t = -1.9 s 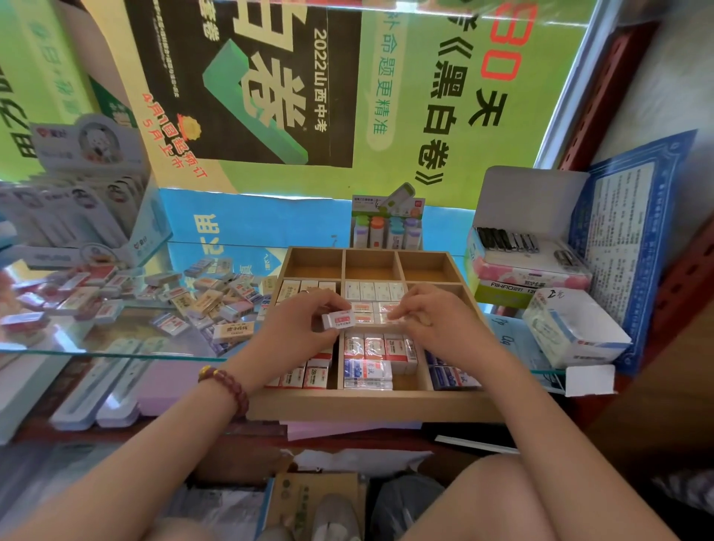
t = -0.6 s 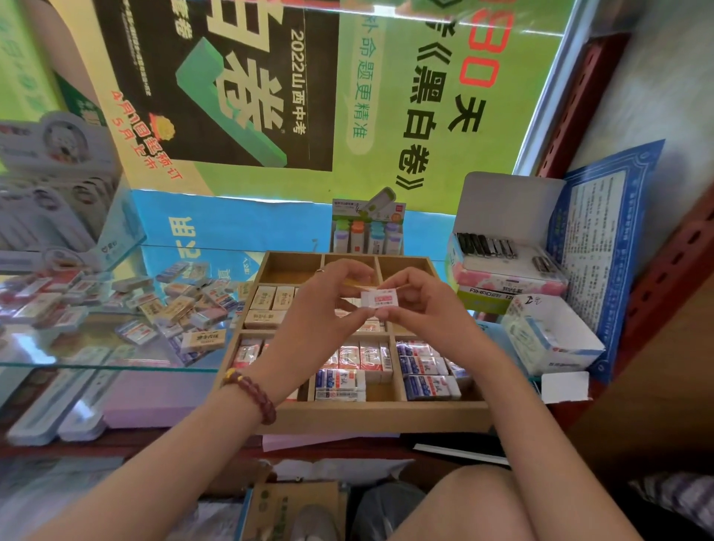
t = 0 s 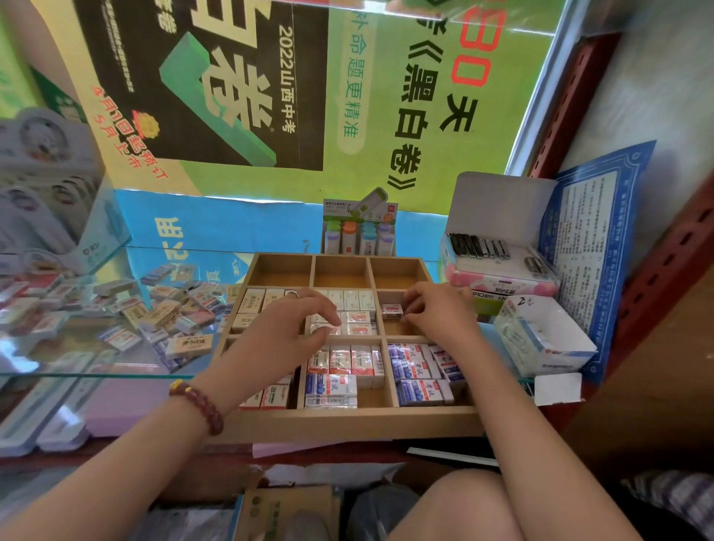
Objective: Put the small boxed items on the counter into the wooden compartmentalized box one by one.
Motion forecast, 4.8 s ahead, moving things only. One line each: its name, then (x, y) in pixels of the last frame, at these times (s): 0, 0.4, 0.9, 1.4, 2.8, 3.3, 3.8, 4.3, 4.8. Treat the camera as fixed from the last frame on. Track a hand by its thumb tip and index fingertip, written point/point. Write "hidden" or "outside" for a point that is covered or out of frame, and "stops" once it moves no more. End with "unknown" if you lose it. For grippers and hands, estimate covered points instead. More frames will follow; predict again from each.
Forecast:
pair of small white boxed erasers: hidden hidden hidden hidden (103, 310) (98, 290) (121, 291) (175, 298) (238, 306)
left hand: (332, 328)/(344, 326) (312, 322)/(325, 324) (111, 329)/(123, 319) (82, 371)/(95, 352) (118, 317)/(110, 306) (69, 269)/(87, 272) (125, 240)/(137, 278) (168, 286)/(182, 280) (169, 262)/(168, 268)
right hand: (401, 311)/(402, 298) (397, 302)/(392, 304) (225, 299)/(216, 309) (209, 314)/(193, 315) (172, 309)/(166, 313) (167, 311)/(158, 318) (191, 306)/(183, 314) (221, 298)/(210, 307) (219, 302)/(205, 294)

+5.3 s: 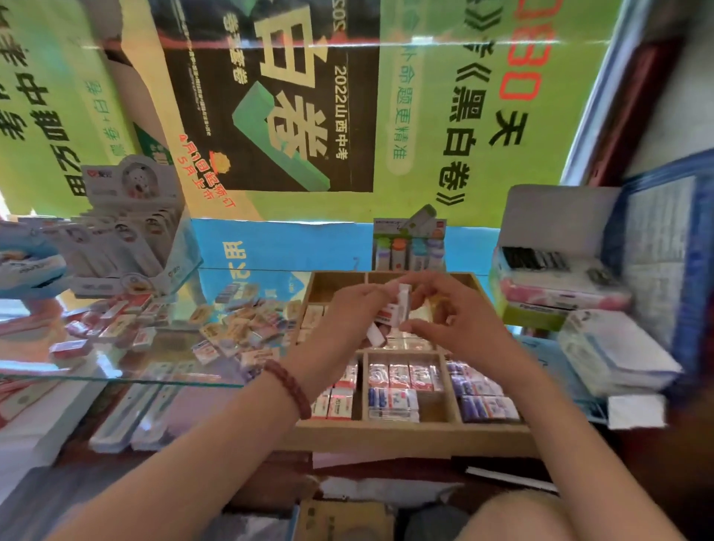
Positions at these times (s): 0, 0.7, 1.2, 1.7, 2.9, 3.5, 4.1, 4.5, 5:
small white boxed eraser: (403, 303) (451, 313) (448, 320) (448, 321) (447, 322) hidden hidden hidden hidden
small white boxed eraser: hidden hidden hidden hidden hidden (416, 313) (450, 321) stops
pair of small white boxed erasers: (376, 332) (408, 331) (416, 331) (415, 332) (414, 334) (405, 343) (409, 331) stops
left hand: (395, 282)/(405, 293) (408, 298)/(421, 311) (415, 299)/(429, 312) (414, 301)/(427, 313) (415, 304)/(426, 318) (399, 300)/(413, 298) (395, 305)/(418, 311) stops
right hand: (397, 327)/(399, 282) (456, 306)/(459, 302) (452, 314)/(457, 309) (457, 310)/(455, 308) (454, 304)/(460, 306) (426, 324)/(418, 300) (446, 323)/(451, 313) (445, 321)/(461, 322) (447, 326)/(457, 319)

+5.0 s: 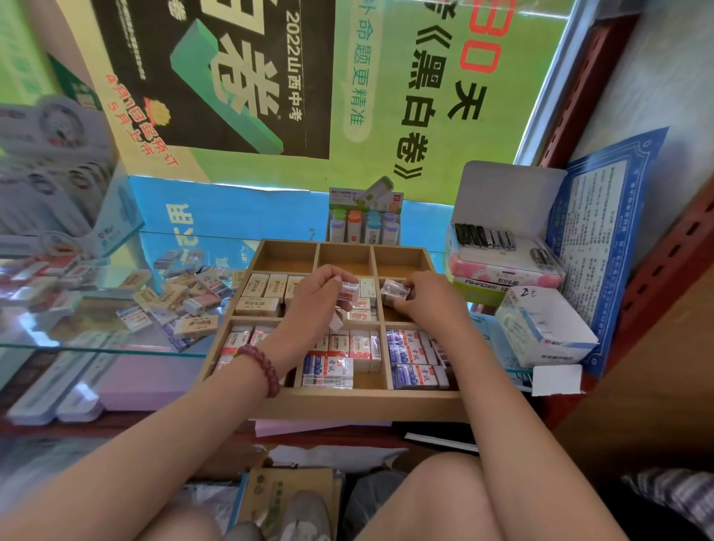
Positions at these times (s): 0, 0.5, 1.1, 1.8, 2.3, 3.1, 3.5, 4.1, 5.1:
pair of small white boxed erasers: (346, 298) (347, 300) (346, 298) (356, 278) (359, 282) (398, 305) (394, 302) hidden (385, 305)
left hand: (334, 273)/(355, 279) (337, 272)/(358, 281) (344, 271)/(358, 272) (338, 298)/(335, 261) (362, 294)/(353, 260) (361, 280)/(372, 272) (358, 285)/(370, 277) (285, 293)/(299, 293) (151, 333)/(153, 313)
right hand: (390, 298)/(401, 291) (403, 289)/(404, 282) (399, 290)/(402, 273) (365, 280)/(367, 266) (363, 277)/(361, 264) (401, 312)/(398, 294) (392, 309)/(405, 292) (342, 271)/(330, 259) (191, 301)/(180, 296)

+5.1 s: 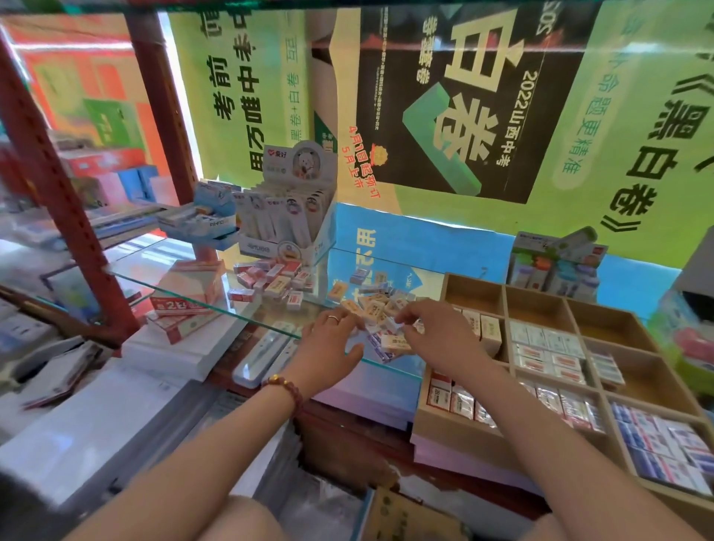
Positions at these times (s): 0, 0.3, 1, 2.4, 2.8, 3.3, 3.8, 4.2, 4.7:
pair of small white and red boxed erasers: hidden hidden (367, 312) (339, 302) (446, 302) (544, 320) (611, 324) (625, 374) (622, 378)
left hand: (361, 341)/(362, 324) (363, 331)/(374, 315) (362, 316)/(362, 308) (345, 306)/(342, 285) (438, 306)/(438, 270) (536, 335)/(552, 276) (594, 349)/(583, 300) (552, 367)/(555, 337) (553, 369)/(550, 340)
right hand: (407, 322)/(395, 316) (425, 323)/(413, 308) (442, 307)/(430, 293) (383, 306)/(393, 292) (440, 302)/(442, 287) (519, 319)/(520, 305) (584, 333)/(585, 315) (624, 385)/(616, 358) (628, 387)/(603, 358)

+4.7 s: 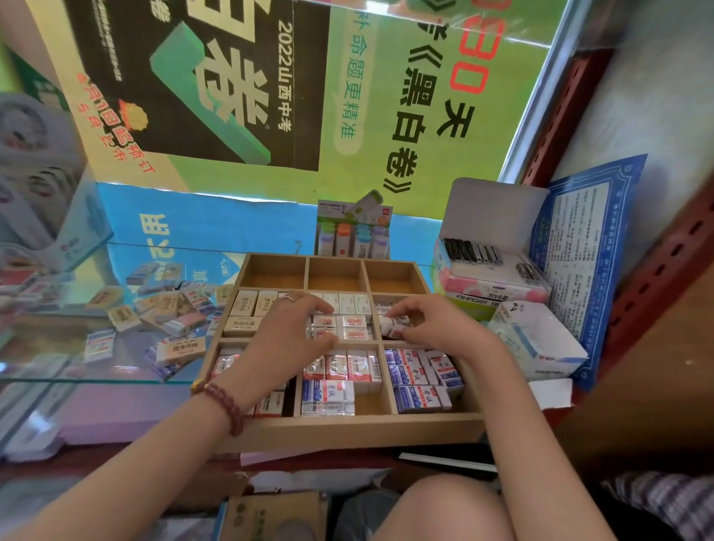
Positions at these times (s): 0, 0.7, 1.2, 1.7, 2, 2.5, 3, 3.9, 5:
small white and pink boxed eraser: hidden hidden hidden hidden hidden hidden (220, 284) (431, 287) (413, 313)
left hand: (339, 332)/(336, 304) (335, 331)/(335, 309) (173, 324)/(188, 312) (36, 299)/(34, 279) (51, 304)/(47, 282) (52, 312)/(56, 292) (219, 287)/(229, 271) (405, 326)/(412, 302) (400, 335)/(405, 325)
right hand: (400, 331)/(383, 310) (404, 314)/(405, 324) (259, 315)/(256, 327) (56, 341)/(65, 355) (44, 325)/(54, 341) (87, 312)/(87, 334) (226, 273)/(225, 276) (424, 292)/(423, 273) (411, 315)/(420, 286)

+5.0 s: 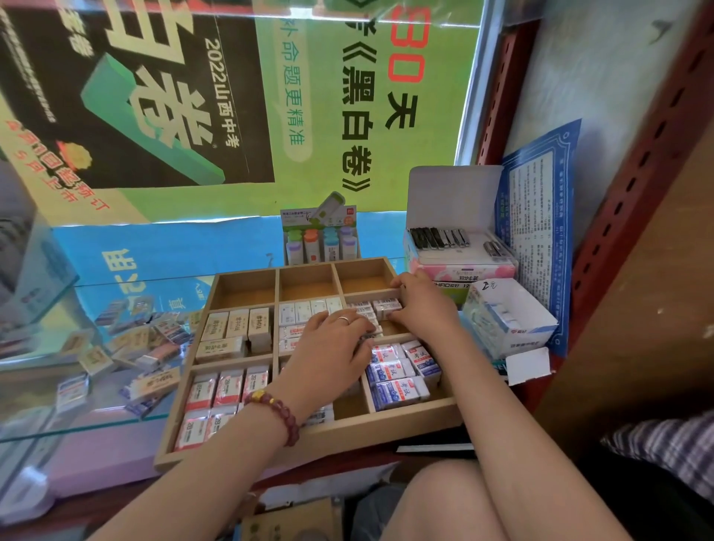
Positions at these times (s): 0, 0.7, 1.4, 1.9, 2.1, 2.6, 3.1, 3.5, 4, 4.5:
small wrapped white boxed erasers: hidden hidden hidden hidden hidden (60, 321) (72, 366) (88, 361) (175, 301) (361, 260)
left hand: (373, 333)/(378, 321) (218, 338)/(230, 332) (23, 348)/(16, 319) (36, 348)/(26, 325) (18, 348)/(29, 323) (50, 307)/(60, 317) (50, 346)/(83, 350) (58, 329)/(118, 330) (182, 298)/(177, 295) (310, 313)/(307, 293)
right hand: (385, 311)/(391, 280) (236, 301)/(225, 299) (67, 347)/(79, 358) (105, 363)/(111, 377) (144, 334)/(147, 347) (107, 328)/(102, 315) (76, 365)/(73, 355) (88, 352)/(97, 341) (170, 311)/(166, 305) (358, 259)/(357, 256)

